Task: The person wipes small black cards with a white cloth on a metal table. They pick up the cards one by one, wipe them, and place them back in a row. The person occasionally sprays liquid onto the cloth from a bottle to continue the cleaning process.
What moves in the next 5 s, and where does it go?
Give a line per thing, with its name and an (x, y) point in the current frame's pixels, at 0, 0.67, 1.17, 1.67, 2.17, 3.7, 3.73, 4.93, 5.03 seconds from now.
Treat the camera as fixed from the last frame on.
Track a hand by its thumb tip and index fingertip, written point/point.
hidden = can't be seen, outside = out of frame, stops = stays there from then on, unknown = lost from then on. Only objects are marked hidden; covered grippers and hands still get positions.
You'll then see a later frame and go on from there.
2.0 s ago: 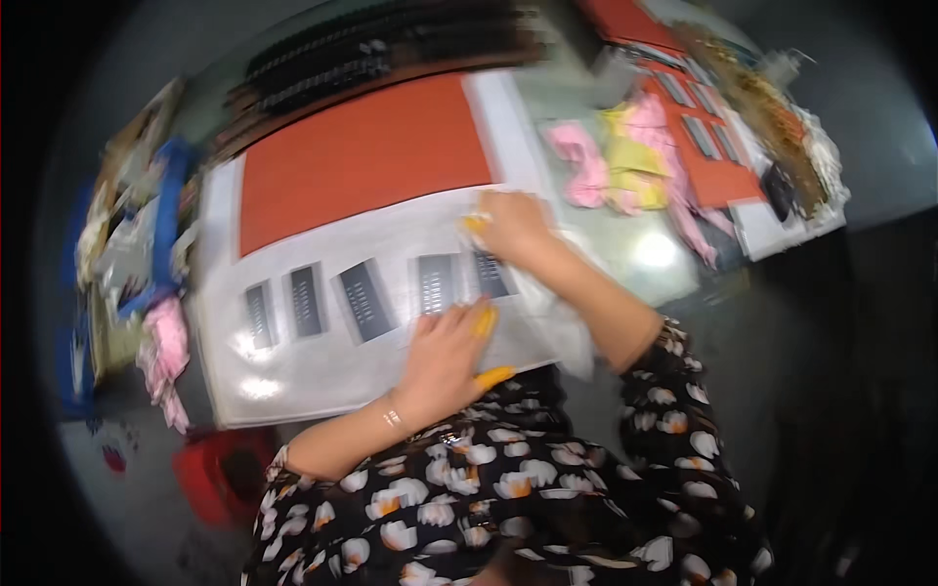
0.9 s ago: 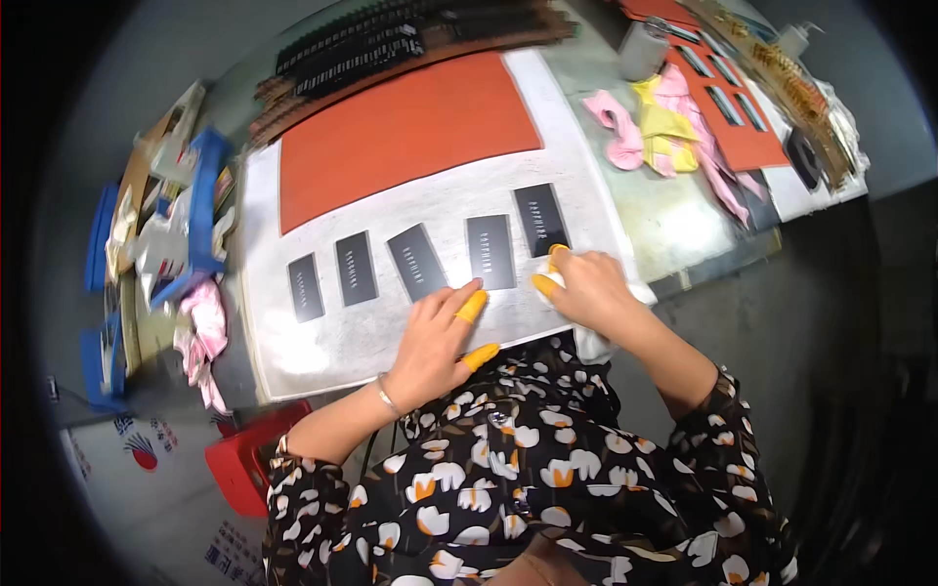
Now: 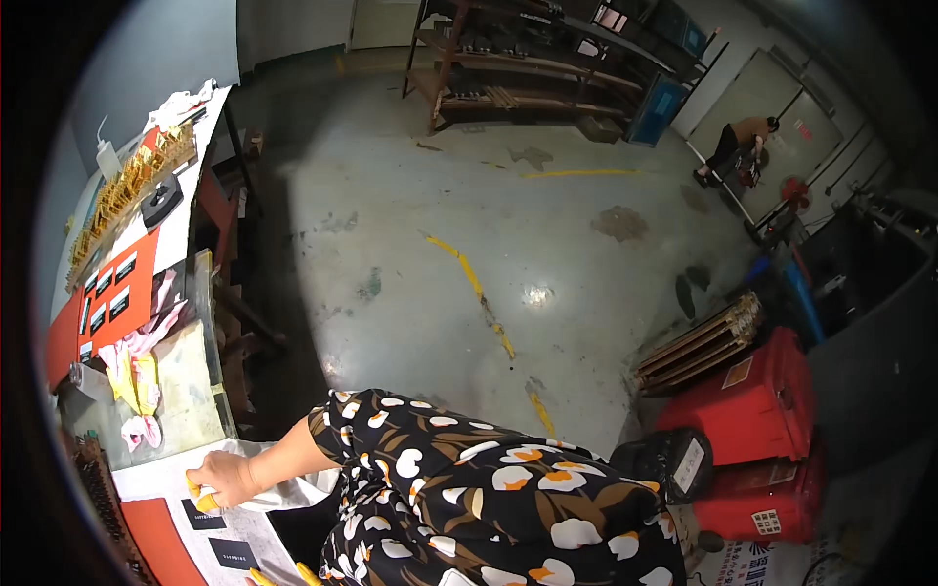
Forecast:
white cloth: (278, 488) (277, 487) (277, 490) (242, 488) (263, 505) (286, 580) (285, 584) outside outside
left hand: (271, 555)/(242, 542) (273, 556)/(241, 545) (283, 566)/(248, 560) (306, 560)/(265, 565) (319, 555)/(276, 557) outside outside outside outside
right hand: (207, 507)/(201, 491) (205, 508)/(203, 496) (210, 513)/(203, 495) (213, 527)/(210, 507) (234, 547)/(223, 528) outside outside outside outside

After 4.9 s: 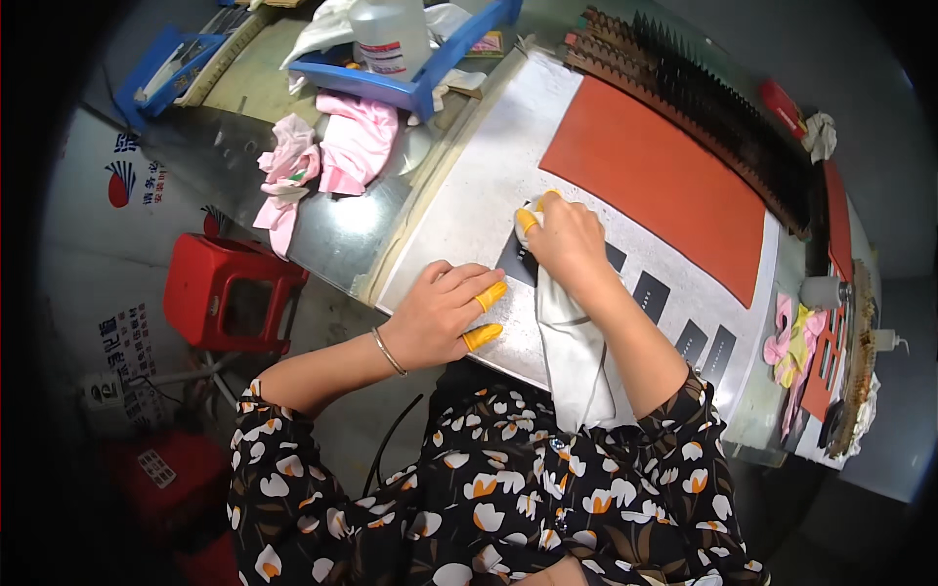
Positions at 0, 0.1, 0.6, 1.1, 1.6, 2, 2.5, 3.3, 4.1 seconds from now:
white cloth: (570, 337) (570, 354) (653, 453) (716, 448) (714, 448) stops
black card: (607, 264) (607, 264) (607, 264) (607, 264) (607, 264) (607, 264) (607, 264) (591, 278) (583, 268)
left hand: (487, 330)/(498, 291) (484, 325)/(496, 291) (660, 373)/(695, 287) (703, 391)/(742, 348) (648, 388)/(703, 320) (683, 383)/(725, 331) (614, 345)/(669, 279) (568, 311)/(619, 244) (506, 274)/(555, 202)
right hand: (526, 217)/(547, 215) (518, 236)/(534, 230) (650, 437)/(647, 431) (750, 413)/(746, 410) (749, 412)/(747, 407) (752, 413)/(749, 407) stops

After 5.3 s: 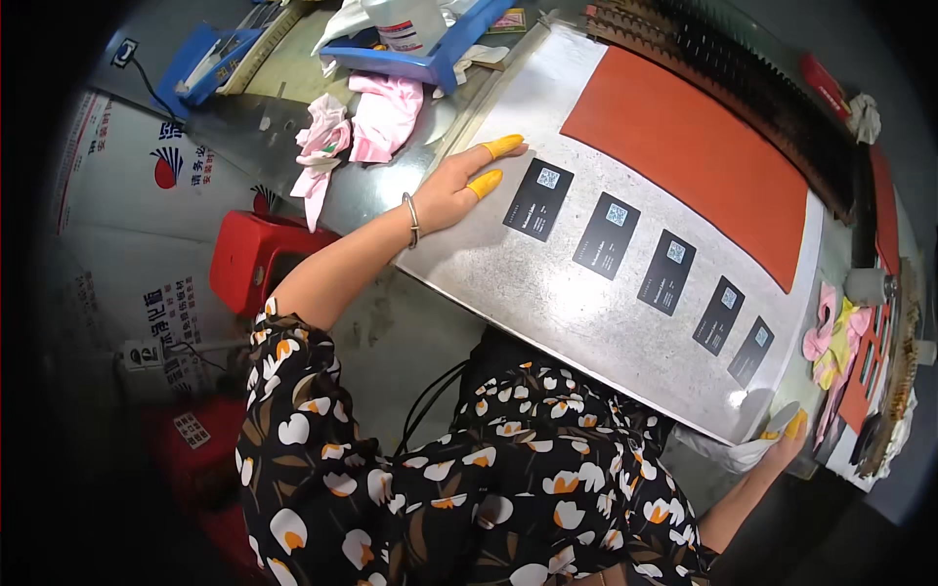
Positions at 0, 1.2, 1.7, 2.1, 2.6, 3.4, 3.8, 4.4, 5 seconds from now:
white cloth: (737, 453) (740, 456) (741, 455) (742, 454) (745, 437) (720, 419) (719, 408) (685, 415) (666, 373)
right hand: (795, 419)/(794, 409) (794, 420)/(793, 409) (794, 419)/(792, 410) (795, 417)/(795, 407) (771, 376)/(773, 375) (731, 342)/(743, 351) (724, 331)/(737, 333) (685, 345)/(700, 342) (650, 270)/(670, 270)

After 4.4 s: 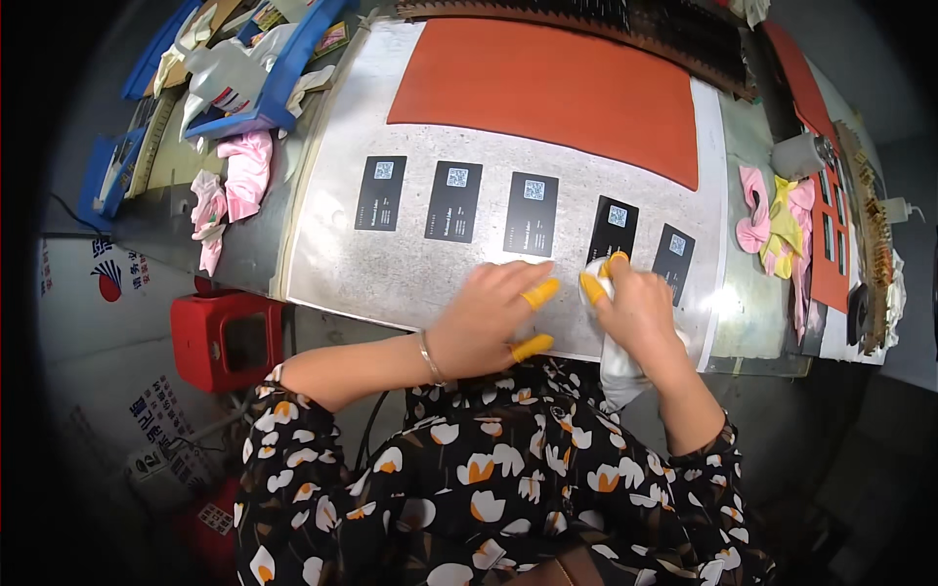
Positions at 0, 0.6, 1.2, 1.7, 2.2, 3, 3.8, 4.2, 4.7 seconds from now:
white cloth: (619, 355) (578, 317) (530, 275) (503, 311) (465, 292) (559, 347) (618, 365) (712, 368) (710, 371)
black card: (381, 193) (381, 193) (381, 193) (381, 193) (381, 193) (383, 193) (392, 179) (632, 9) (644, 15)
left hand: (537, 341)/(554, 285) (505, 331)/(510, 277) (446, 305)/(444, 256) (380, 285)/(374, 246) (370, 284)/(366, 250) (382, 243)/(370, 152) (392, 218)/(398, 113) (621, 37)/outside (640, 46)/outside
right hand: (590, 282)/(610, 274) (524, 218)/(549, 211) (458, 164)/(480, 152) (430, 228)/(445, 208) (381, 206)/(404, 193) (545, 312)/(557, 306) (619, 329)/(627, 319) (745, 333)/(741, 334) (740, 343)/(731, 340)

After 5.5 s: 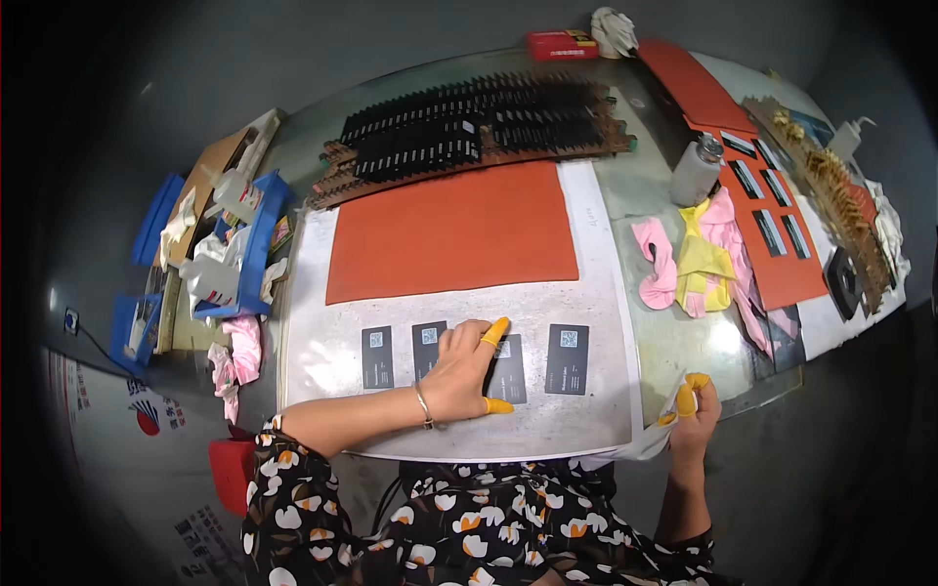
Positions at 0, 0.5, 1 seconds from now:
white cloth: (649, 435) (664, 420) (655, 432)
black card: (507, 369) (472, 130) hidden
left hand: (508, 412)/(506, 326) (477, 159)/(472, 92) (494, 149)/(490, 85)

